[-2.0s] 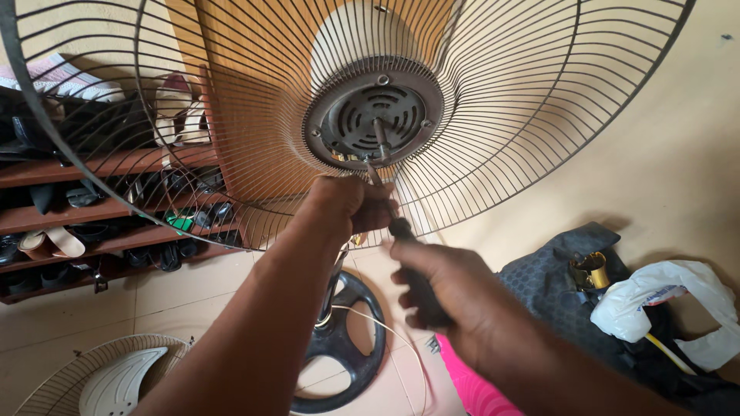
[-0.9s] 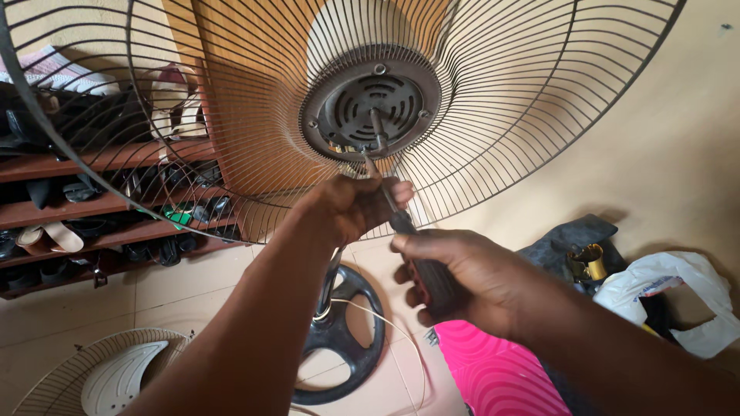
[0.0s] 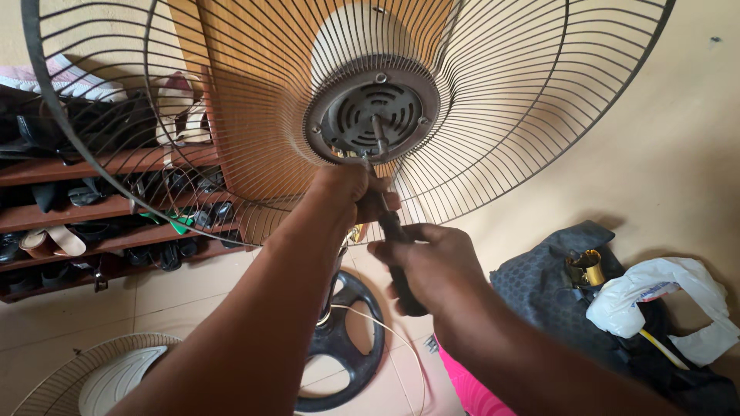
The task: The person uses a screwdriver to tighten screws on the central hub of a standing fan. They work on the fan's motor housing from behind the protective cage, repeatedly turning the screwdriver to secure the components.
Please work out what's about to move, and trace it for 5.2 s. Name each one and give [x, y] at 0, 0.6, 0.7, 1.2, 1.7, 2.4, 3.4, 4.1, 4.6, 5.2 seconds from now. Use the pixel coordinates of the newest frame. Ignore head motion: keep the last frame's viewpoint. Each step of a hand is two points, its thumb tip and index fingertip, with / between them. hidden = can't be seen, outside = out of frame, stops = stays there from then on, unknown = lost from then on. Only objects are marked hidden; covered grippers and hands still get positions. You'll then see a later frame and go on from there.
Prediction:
black and red screwdriver: [393, 240] [420, 245] [427, 245] [411, 248] [405, 238] [389, 233] [404, 237] [399, 223] [407, 214] [405, 222]
left hand: [382, 176]/[379, 171] [361, 176]/[369, 189] [347, 183]/[342, 195] [297, 134]/[292, 138] outside outside outside outside outside outside
right hand: [380, 248]/[387, 255] [403, 240]/[402, 253] [424, 227]/[415, 248] [411, 230]/[402, 249] [414, 221]/[390, 236] [391, 220]/[383, 230] [393, 242]/[397, 248] [403, 210]/[404, 232] [409, 204]/[415, 213] [389, 221]/[397, 231]

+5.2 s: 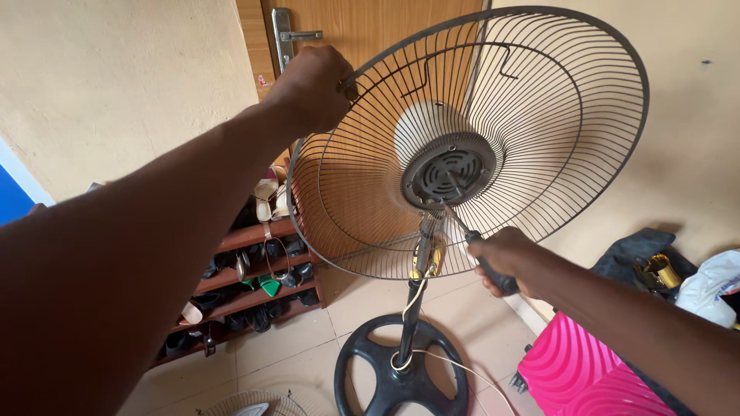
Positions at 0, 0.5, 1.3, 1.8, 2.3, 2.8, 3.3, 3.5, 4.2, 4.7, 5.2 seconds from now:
black and red screwdriver: [480, 248] [482, 256] [476, 257] [482, 251] [470, 242] [482, 242] [489, 259] [492, 260] [497, 259] [484, 254] [480, 249]
right hand: [467, 249]/[474, 258] [466, 271]/[475, 270] [466, 253]/[471, 263] [479, 245]/[477, 261] [462, 223]/[470, 250] [471, 252]/[480, 259] [477, 245]/[490, 282] [497, 256]/[493, 275] [494, 254]/[494, 274] [497, 243]/[477, 271] [478, 235]/[487, 264]

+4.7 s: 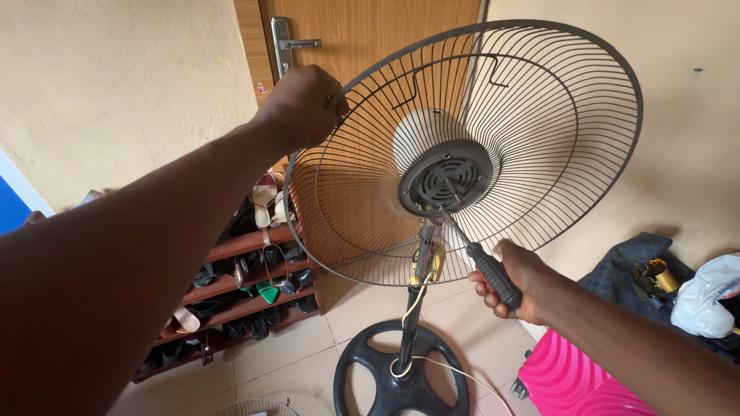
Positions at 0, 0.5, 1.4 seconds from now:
right hand: [495, 250]/[475, 278] [476, 242]/[485, 272] [476, 256]/[469, 276]

